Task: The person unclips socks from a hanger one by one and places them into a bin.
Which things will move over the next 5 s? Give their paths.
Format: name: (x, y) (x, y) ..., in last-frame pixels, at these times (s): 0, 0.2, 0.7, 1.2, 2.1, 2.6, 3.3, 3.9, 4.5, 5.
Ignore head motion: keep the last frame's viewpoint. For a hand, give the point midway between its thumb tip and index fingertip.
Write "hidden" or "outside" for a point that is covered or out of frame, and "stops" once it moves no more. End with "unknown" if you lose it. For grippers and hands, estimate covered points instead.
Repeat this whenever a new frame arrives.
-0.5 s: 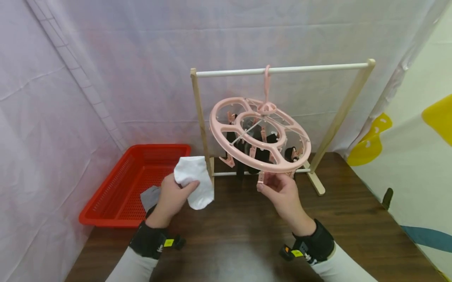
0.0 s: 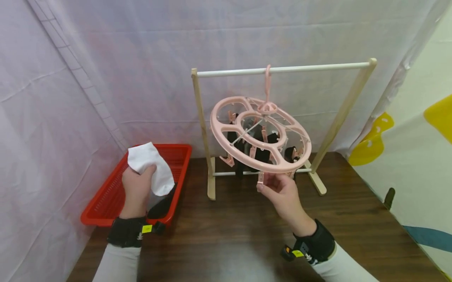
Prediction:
white ankle sock: (154, 166) (151, 169) (151, 181) (163, 186) stops
left hand: (150, 162) (145, 164) (141, 168) (137, 163) (166, 164) (206, 168) (246, 155) (249, 157) (238, 154) (233, 152)
right hand: (257, 181) (257, 181) (256, 182) (255, 183) (256, 183) (255, 183) (254, 182) (257, 181) (279, 182) (313, 162)

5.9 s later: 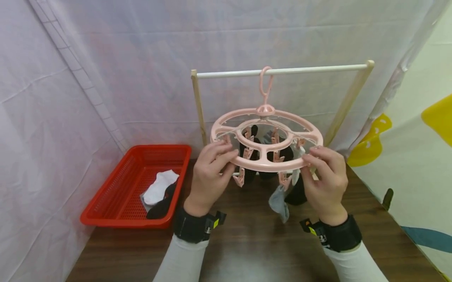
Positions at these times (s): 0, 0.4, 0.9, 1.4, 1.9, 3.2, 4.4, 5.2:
gray ankle sock: (279, 201) (279, 201) (279, 201) (279, 201) (279, 201) (279, 201) (254, 199) (259, 204)
left hand: (235, 156) (250, 165) (252, 165) (246, 163) (240, 159) (235, 158) (247, 186) (256, 196)
right hand: (301, 156) (290, 162) (290, 161) (299, 157) (299, 158) (294, 161) (293, 161) (287, 164)

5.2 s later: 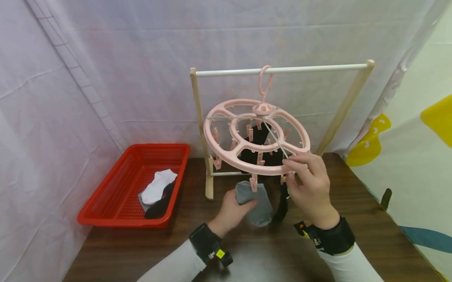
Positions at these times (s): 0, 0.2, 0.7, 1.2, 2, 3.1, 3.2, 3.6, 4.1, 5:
gray ankle sock: (257, 204) (257, 203) (254, 205) (249, 201) (250, 203) (254, 207) (254, 207) (253, 206) (237, 209) (139, 167)
left hand: (254, 196) (255, 197) (253, 200) (249, 196) (250, 197) (254, 200) (254, 200) (253, 201) (237, 206) (142, 163)
right hand: (285, 164) (283, 165) (273, 171) (267, 187) (252, 182) (254, 184) (254, 184) (256, 183) stops

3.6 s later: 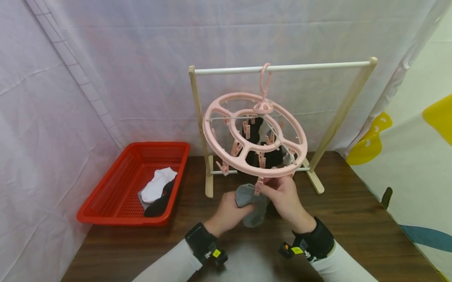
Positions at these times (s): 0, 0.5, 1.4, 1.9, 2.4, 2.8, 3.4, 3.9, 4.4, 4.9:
gray ankle sock: (253, 204) (237, 207) (138, 166) (150, 183) (156, 194) stops
left hand: (252, 200) (237, 204) (141, 161) (144, 172) (141, 168) (144, 165) (194, 166) (234, 162) stops
right hand: (256, 182) (256, 182) (256, 180) (255, 181) (255, 182) (254, 182) (251, 183) (250, 184) (253, 184) (255, 198)

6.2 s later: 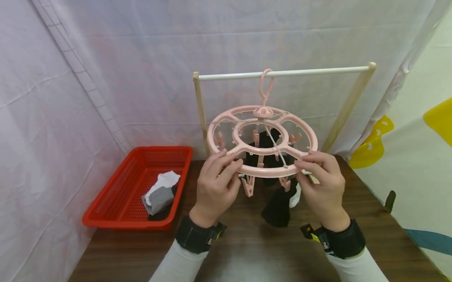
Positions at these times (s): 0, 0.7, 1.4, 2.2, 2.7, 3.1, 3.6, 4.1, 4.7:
black sock: (278, 208) (278, 208) (278, 208) (278, 208) (278, 208) (278, 208) (251, 206) stops
left hand: (237, 166) (237, 165) (226, 161) (231, 163) (231, 167) (232, 192) (254, 197) (256, 204) (256, 204)
right hand: (294, 165) (289, 166) (298, 161) (286, 167) (284, 167) (284, 167) (282, 168) (279, 171) (271, 187)

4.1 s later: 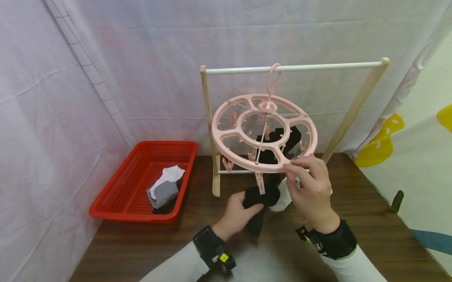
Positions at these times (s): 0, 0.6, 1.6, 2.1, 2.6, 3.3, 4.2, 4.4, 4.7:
black sock: (257, 204) (257, 205) (256, 207) (258, 207) (259, 207) (259, 208) (229, 201) (210, 186) (173, 165)
right hand: (285, 167) (276, 183) (258, 183) stops

